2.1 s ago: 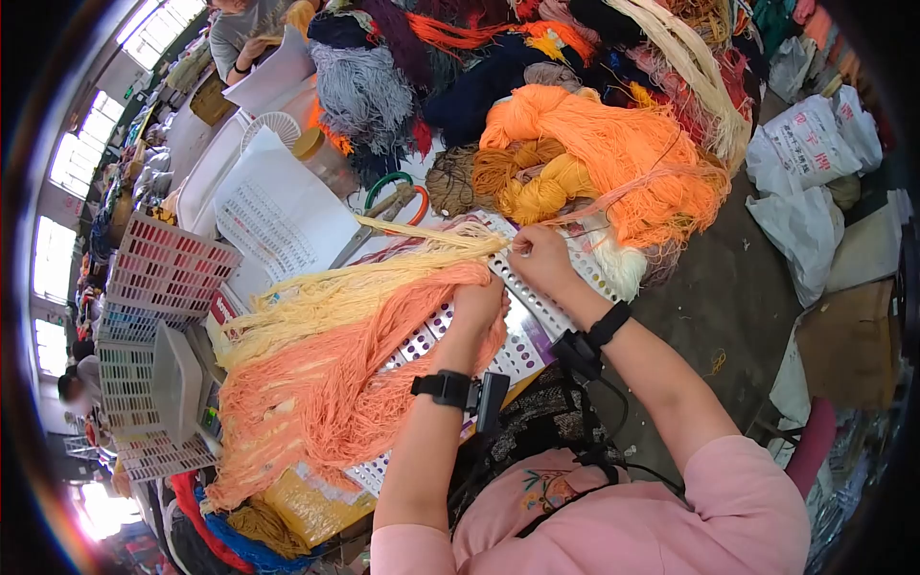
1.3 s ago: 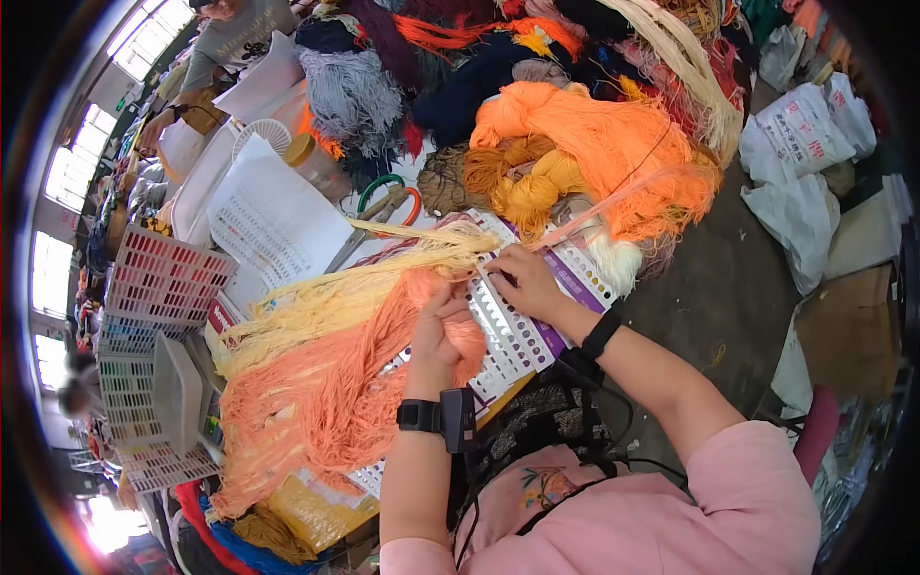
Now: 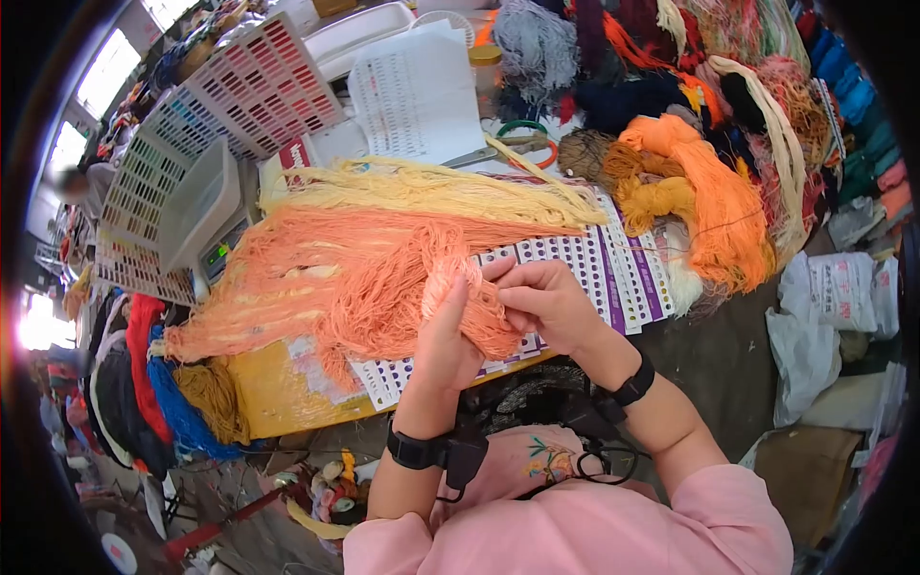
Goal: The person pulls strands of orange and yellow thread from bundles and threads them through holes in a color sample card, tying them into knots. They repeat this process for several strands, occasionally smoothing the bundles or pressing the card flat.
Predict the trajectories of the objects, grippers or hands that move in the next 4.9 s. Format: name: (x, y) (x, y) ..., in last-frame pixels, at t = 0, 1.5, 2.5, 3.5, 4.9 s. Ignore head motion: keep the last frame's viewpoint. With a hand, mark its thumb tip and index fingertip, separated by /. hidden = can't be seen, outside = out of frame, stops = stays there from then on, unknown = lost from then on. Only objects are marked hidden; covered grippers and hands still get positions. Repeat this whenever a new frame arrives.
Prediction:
salmon-pink thread bundle: (424, 287) (430, 308) (347, 326) (525, 230) (385, 261)
salmon-pink thread strand: hidden (513, 303) (653, 273) (694, 229) (513, 224)
left hand: (464, 274)/(506, 263) (446, 298)/(495, 285) (270, 323)/(264, 309) (603, 236)/(601, 237) (343, 206)/(355, 199)
right hand: (505, 293)/(498, 300) (518, 317)/(517, 322) (760, 253)/(759, 254) (608, 250)/(615, 230) (604, 251)/(614, 228)

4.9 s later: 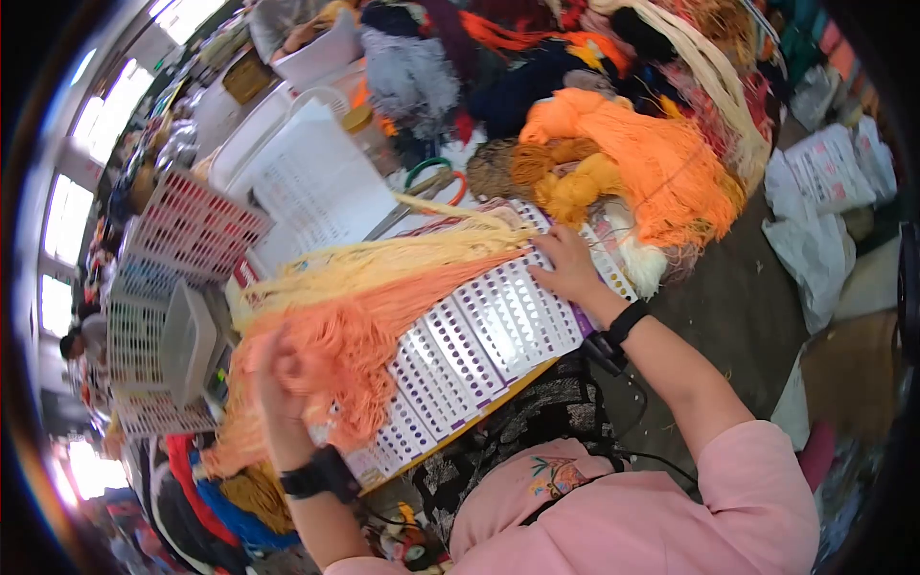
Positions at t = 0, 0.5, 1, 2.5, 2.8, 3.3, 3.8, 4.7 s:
salmon-pink thread bundle: (323, 371) (358, 406) (357, 426) (368, 430) (370, 420) (315, 417) (458, 280) (475, 276)
salmon-pink thread strand: hidden hidden hidden (409, 420) (424, 413) (734, 180) (644, 190) (636, 209)
left hand: (271, 341)/(279, 329) (380, 410)/(412, 378) (394, 431)/(405, 408) (381, 429)/(411, 398) (400, 425)/(410, 403) (234, 412)/(230, 400) (551, 248)/(552, 257) (508, 231)/(519, 227)
right hand: (537, 268)/(540, 241) (415, 410)/(412, 415) (422, 435)/(418, 440) (421, 439)/(415, 434) (439, 421)/(432, 418) (803, 160)/(800, 165) (568, 244)/(570, 243) (564, 249)/(557, 240)

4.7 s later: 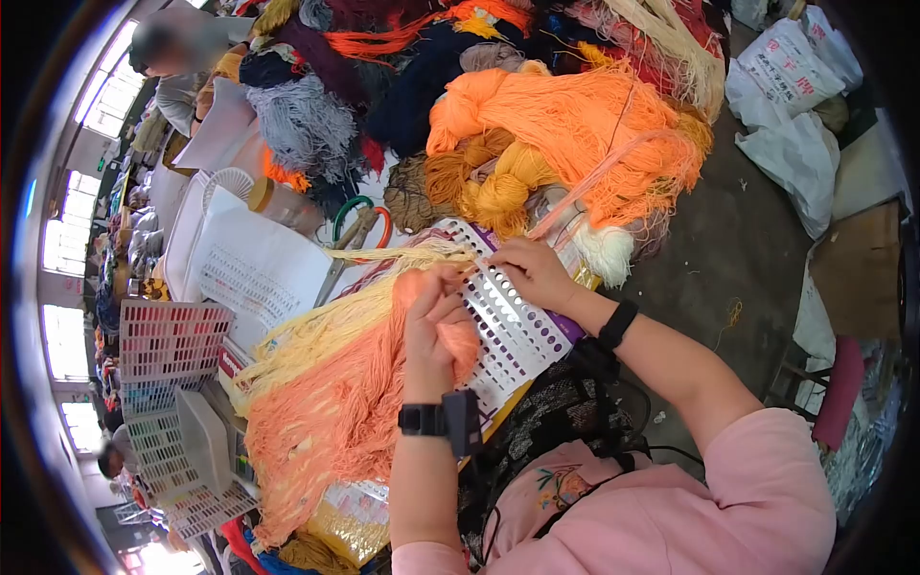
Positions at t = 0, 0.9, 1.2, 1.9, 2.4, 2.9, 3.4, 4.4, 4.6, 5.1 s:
salmon-pink thread bundle: (410, 338) outside outside outside outside outside outside outside stops
bright orange thread bundle: (582, 126) (582, 126) (582, 126) (582, 126) (582, 126) (582, 126) (582, 126) (552, 107) (505, 102) (634, 33)
left hand: (431, 275)/(440, 269) outside outside outside outside outside outside (453, 535)/(449, 530) (454, 534)/(450, 528) (388, 554)/(383, 545)
right hand: (505, 267)/(494, 260) (447, 363)/(391, 309) outside outside outside outside (395, 562)/(377, 558) (495, 113)/(506, 104) (501, 107)/(510, 94) (739, 17)/outside

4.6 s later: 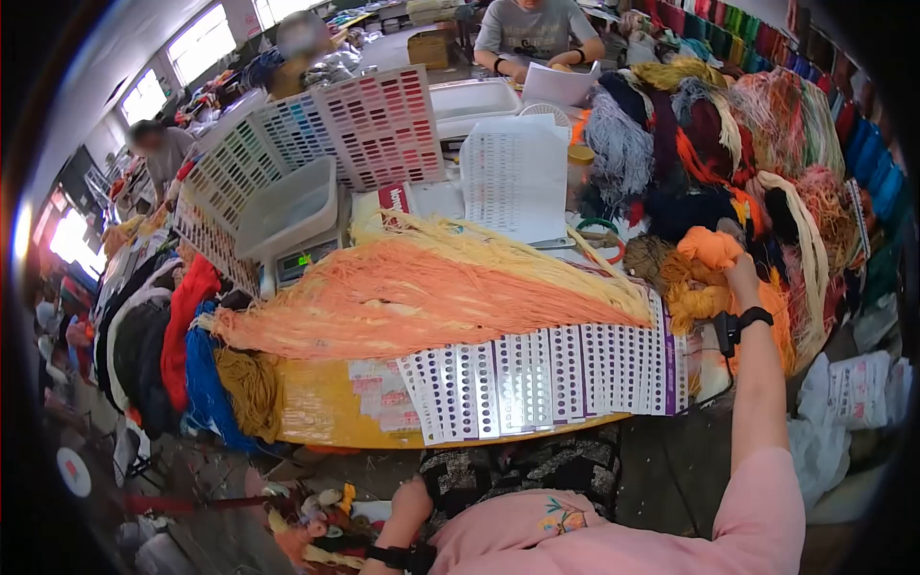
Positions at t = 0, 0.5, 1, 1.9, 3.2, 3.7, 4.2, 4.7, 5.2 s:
bright orange thread bundle: (726, 262) (814, 277) (363, 494) (266, 504) (288, 485) (181, 472) (154, 453) (392, 464) (417, 453)
left hand: (422, 492)/(419, 485) (420, 448)/(423, 437) (368, 476)/(310, 402) (217, 491)/(204, 464) (301, 541)/(314, 527) (69, 445)/(86, 377) unknown
right hand: (728, 262)/(734, 260) (849, 288)/(840, 270) (370, 511)/(347, 472) (313, 543)/(309, 523) (280, 510)/(280, 507) (311, 487)/(293, 469) (349, 291)/(347, 270) (444, 429)/(436, 432) (467, 427)/(461, 433)

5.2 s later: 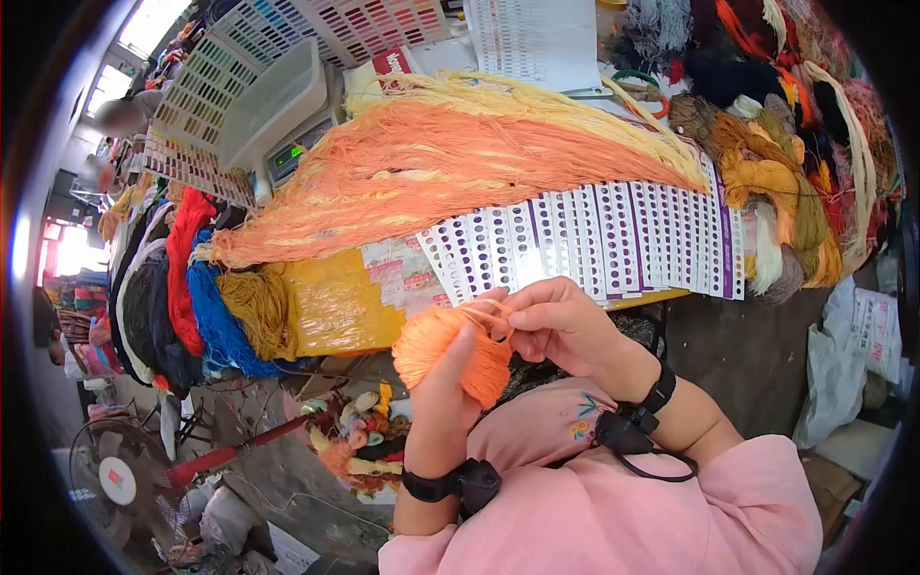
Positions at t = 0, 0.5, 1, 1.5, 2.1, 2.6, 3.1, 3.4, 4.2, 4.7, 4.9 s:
bright orange thread bundle: (450, 355) (472, 333) (469, 330) (456, 323) (385, 325) (332, 330) (376, 274) (380, 271) (377, 284) (381, 274) (358, 287)
bright orange thread strand: hidden hidden (517, 273) (502, 281) (469, 270) (475, 285) (511, 177) (619, 7) (533, 150) (532, 155) (511, 164)
white and purple punched sample card: (443, 266) (443, 266) (443, 266) (443, 266) (443, 266) (443, 266) (443, 266) (443, 266) (426, 277) (427, 273) (416, 267)
left hand: (461, 326)/(484, 298) (474, 302)/(509, 279) (471, 303)/(511, 275) (462, 293)/(481, 276) (343, 295)/(346, 292) (318, 278)/(328, 272) (417, 242)/(420, 251) (422, 242)/(423, 254) (415, 261)/(418, 271) (415, 245)/(419, 245) (365, 249)/(372, 247)
right hand: (514, 315)/(506, 324) (534, 310)/(525, 310) (533, 287)/(516, 287) (514, 292)/(506, 293) (500, 239)/(489, 233) (492, 144)/(490, 148) (572, 67)/(568, 64) (574, 59)/(571, 60) (427, 233)/(424, 215) (421, 259)/(420, 237) (426, 248)/(424, 238)

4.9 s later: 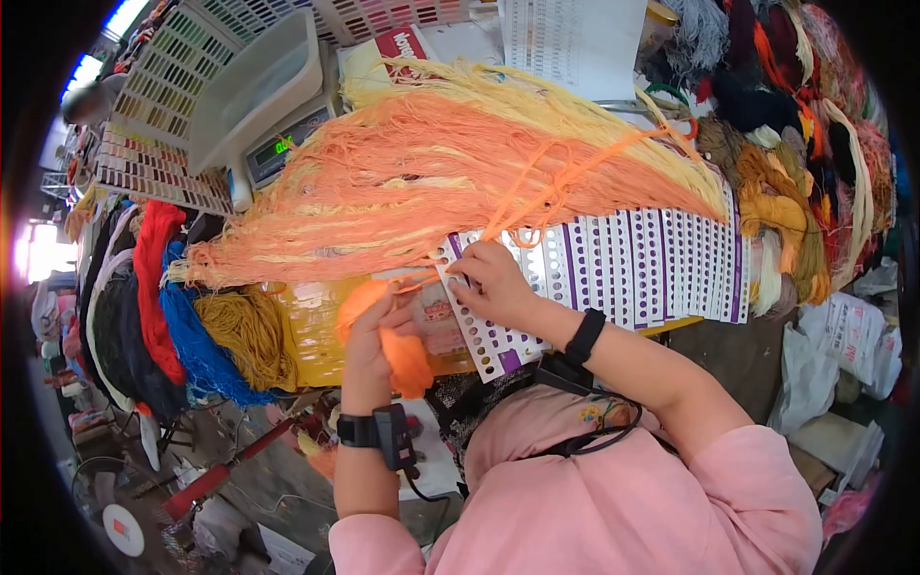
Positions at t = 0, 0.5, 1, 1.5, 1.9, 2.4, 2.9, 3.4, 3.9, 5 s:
bright orange thread bundle: (388, 333) (286, 357) (395, 372) (450, 390) (460, 395) (457, 398) (446, 401) (446, 398) (359, 396) (416, 297)
bright orange thread strand: (553, 187) (347, 287) (314, 298) stops
bright orange thread strand: hidden hidden hidden hidden hidden hidden (500, 343) (498, 358) (569, 310) (591, 181)
white and purple punched sample card: (479, 328) (493, 330) (497, 359) stops
left hand: (392, 287)/(401, 285) (234, 294)/(238, 298) (391, 334)/(420, 306) (455, 355)/(491, 325) (483, 361)/(505, 341) (455, 362)/(496, 333) (442, 366)/(481, 325) (459, 368)/(479, 333) (262, 392)/(264, 400) (471, 264)/(474, 263)
right hand: (461, 282)/(458, 271) (448, 300)/(450, 260) (467, 304)/(475, 299) (516, 356)/(514, 364) (532, 365)/(530, 369) (521, 351)/(509, 360) (514, 357)/(502, 361) (500, 371)/(493, 377) (696, 238)/(689, 229) (486, 293)/(486, 255)

